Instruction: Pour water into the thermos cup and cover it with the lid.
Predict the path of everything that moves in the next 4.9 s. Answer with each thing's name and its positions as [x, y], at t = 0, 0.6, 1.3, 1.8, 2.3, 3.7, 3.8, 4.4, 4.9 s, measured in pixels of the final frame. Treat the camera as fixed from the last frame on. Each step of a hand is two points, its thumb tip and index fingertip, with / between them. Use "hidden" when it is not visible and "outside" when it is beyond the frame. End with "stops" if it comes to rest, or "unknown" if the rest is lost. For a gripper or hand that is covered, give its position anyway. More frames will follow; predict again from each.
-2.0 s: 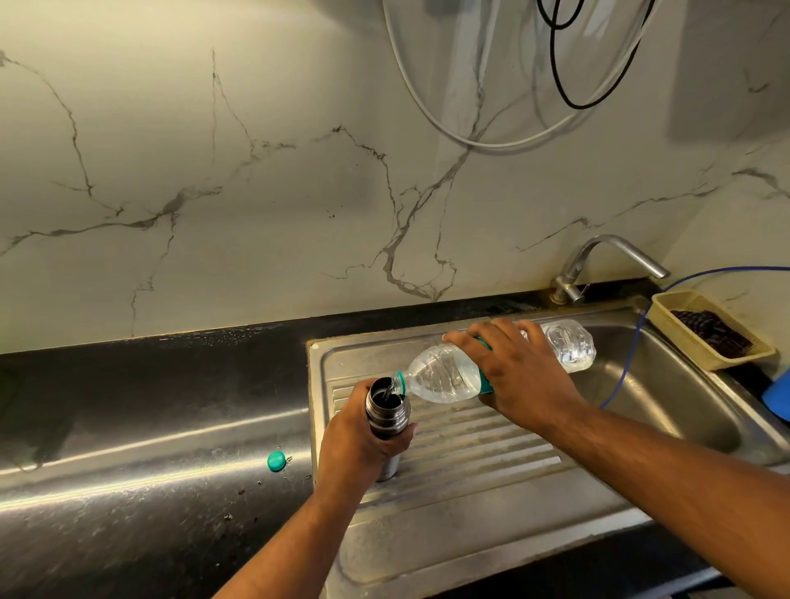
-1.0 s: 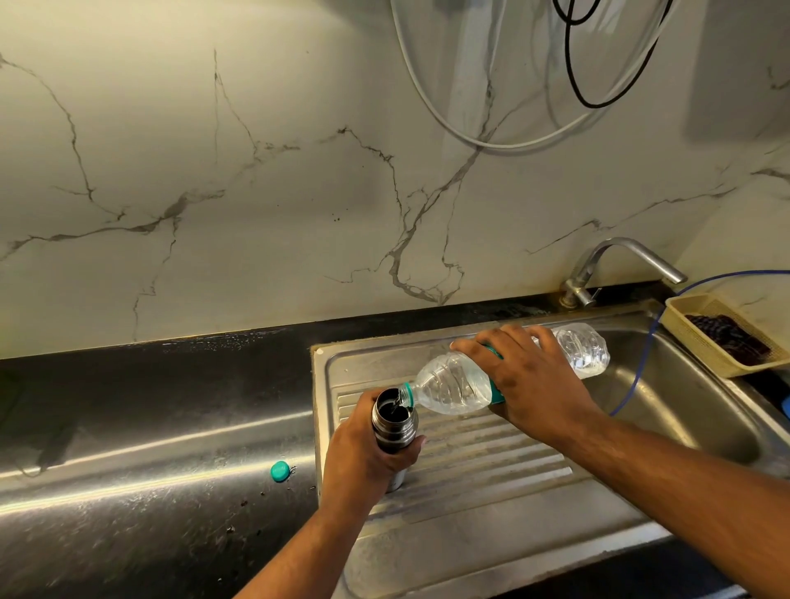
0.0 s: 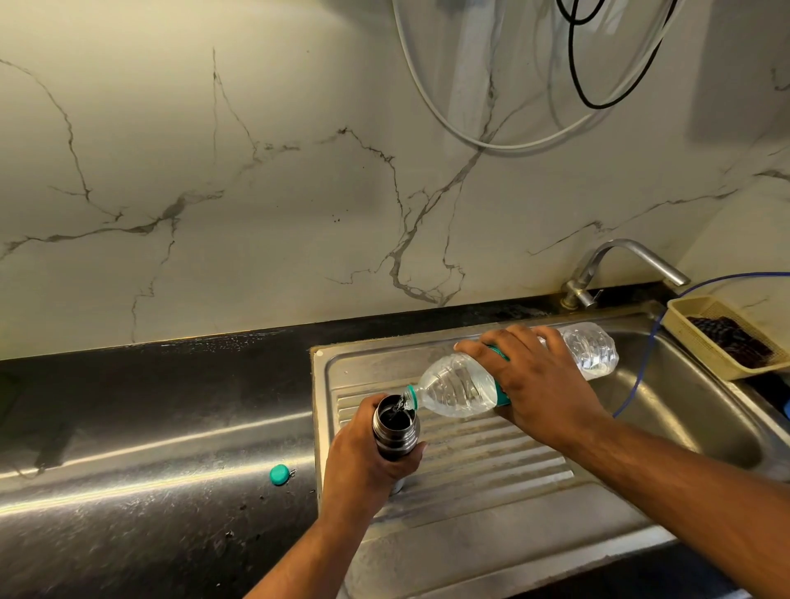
clear plastic water bottle: [512, 372] [517, 370] [516, 373] [513, 378] [513, 374] [444, 523] [437, 531] [426, 527] [427, 537]
teal bottle cap: [280, 474] [280, 474] [280, 474] [280, 474] [280, 474] [280, 474] [280, 474] [285, 482] [439, 496]
left hand: [429, 452]/[398, 401] [428, 451]/[396, 400] [428, 450]/[395, 401] [430, 450]/[395, 400] [428, 449]/[394, 399] [383, 532]/[327, 465] [353, 516]/[314, 467] [289, 491]/[295, 470] [449, 507]/[446, 470]
right hand: [493, 422]/[466, 344] [498, 422]/[471, 342] [497, 422]/[472, 343] [493, 428]/[468, 349] [493, 423]/[468, 345] [416, 563]/[435, 490] [408, 576]/[430, 491] [394, 570]/[414, 491] [396, 572]/[415, 502]

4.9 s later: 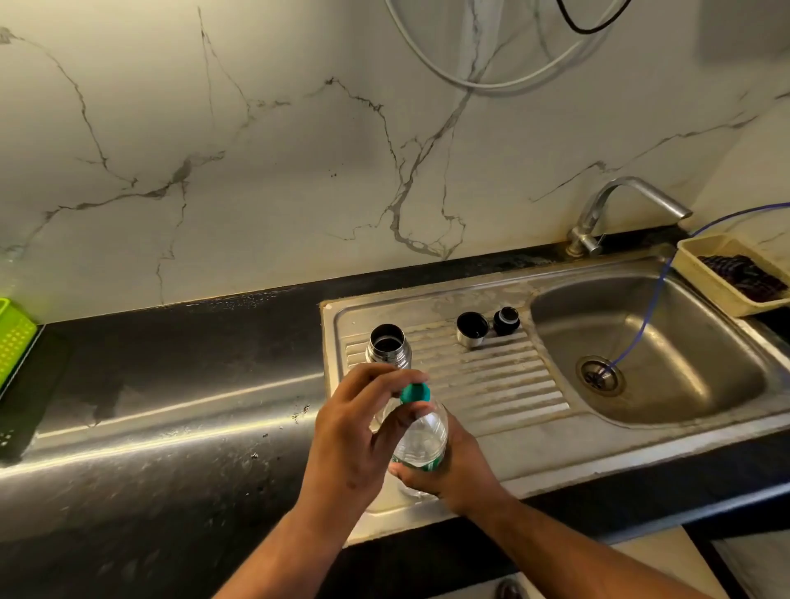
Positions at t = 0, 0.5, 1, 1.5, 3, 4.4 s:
clear plastic water bottle: [418, 445] [415, 444] [416, 450] [417, 451] [252, 358] [246, 354]
teal bottle cap: [415, 394] [414, 402] [412, 395] hidden [222, 304] [211, 296]
steel thermos body: [389, 357] [389, 357] [389, 357] [389, 357] [389, 357] [432, 437]
left hand: [424, 403]/[422, 374] [418, 407]/[429, 387] [426, 407]/[393, 365] [445, 435]/[417, 393] [270, 340]/[225, 307] [359, 414]/[369, 394]
right hand: [391, 473]/[407, 416] [389, 477]/[402, 407] [419, 408]/[381, 387] [396, 419]/[371, 391] [392, 328]/[394, 327] [417, 449]/[422, 358]

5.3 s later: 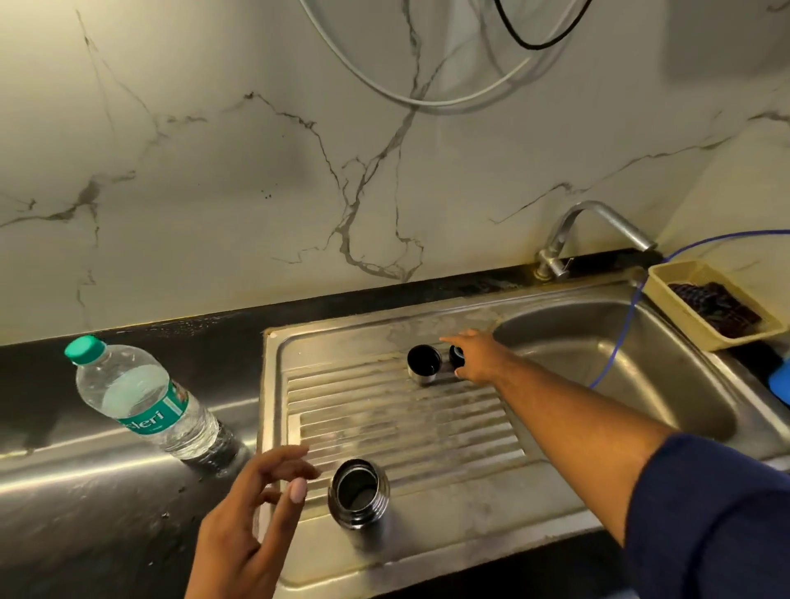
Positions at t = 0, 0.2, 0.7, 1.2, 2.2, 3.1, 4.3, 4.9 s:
steel thermos body: [359, 500] [359, 500] [363, 506] [357, 512] [348, 528] [346, 530] [352, 518] [360, 515]
black thermos stopper: [458, 357] [461, 358] [439, 368] [328, 467] [325, 506] [325, 486] [324, 492] [334, 503]
left hand: [303, 492]/[303, 459] [322, 503]/[311, 452] [388, 553]/[365, 455] [380, 539]/[372, 466] [375, 544]/[363, 468] [382, 538]/[368, 456] [376, 513]/[370, 483] [360, 519]/[364, 500]
right hand: [457, 373]/[444, 337] [461, 373]/[449, 347] [425, 376]/[420, 341] [342, 484]/[325, 397] [339, 528]/[308, 449] [309, 501]/[368, 457] [311, 514]/[330, 456] [315, 502]/[348, 464]

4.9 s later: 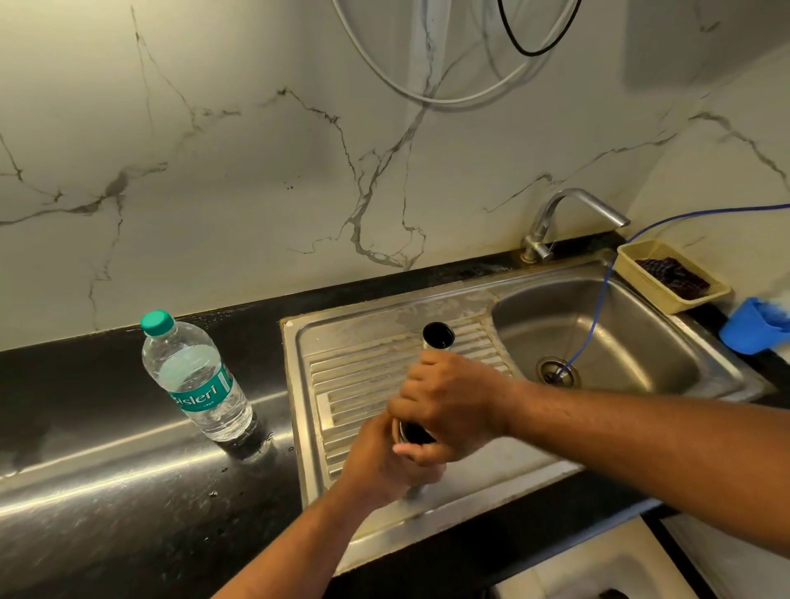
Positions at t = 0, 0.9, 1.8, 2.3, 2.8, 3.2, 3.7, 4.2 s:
steel thermos cup lid: [437, 338] [437, 338] [426, 321] [434, 373] [423, 428] [415, 422] stops
left hand: [417, 461]/[424, 440] [446, 465]/[428, 417] [453, 457]/[427, 413] [449, 457]/[425, 418] [452, 465]/[430, 422] [456, 465]/[430, 426] [446, 472]/[429, 417] [449, 471]/[428, 411]
right hand: [391, 437]/[408, 410] [388, 409]/[410, 403] [416, 330]/[419, 310] [435, 397]/[437, 347] [432, 452]/[389, 398] [400, 429]/[417, 389] [405, 423]/[424, 395] [403, 431]/[413, 393]

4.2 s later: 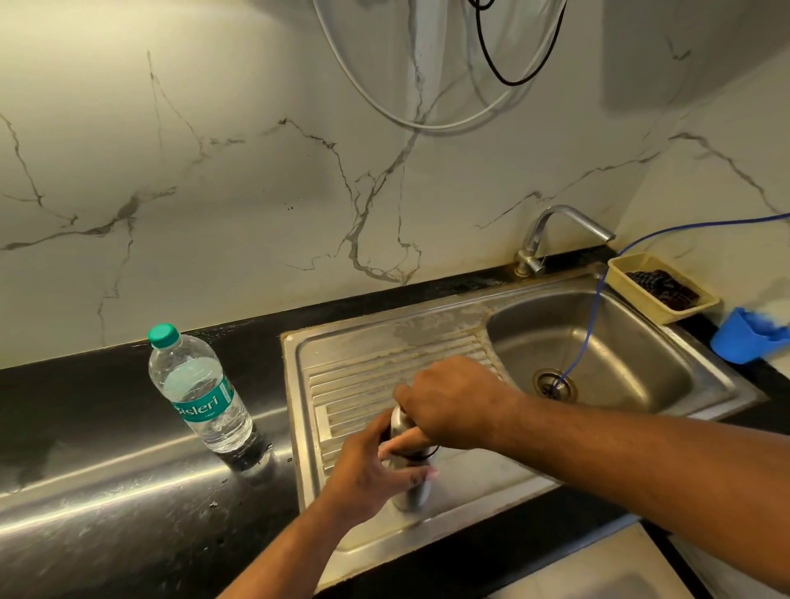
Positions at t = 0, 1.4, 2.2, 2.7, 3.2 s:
steel thermos body: [411, 473] [400, 439] [364, 339] [337, 316] [336, 314]
steel thermos cup lid: [407, 425] [396, 354] [355, 295] [332, 281] [331, 277]
left hand: [440, 476]/[420, 418] [436, 402]/[420, 370] [366, 355]/[312, 332] [347, 399]/[305, 370] [355, 401]/[326, 373]
right hand: [395, 437]/[405, 400] [373, 355]/[384, 350] [353, 356]/[357, 319] [326, 326]/[336, 294] [326, 327]/[336, 292]

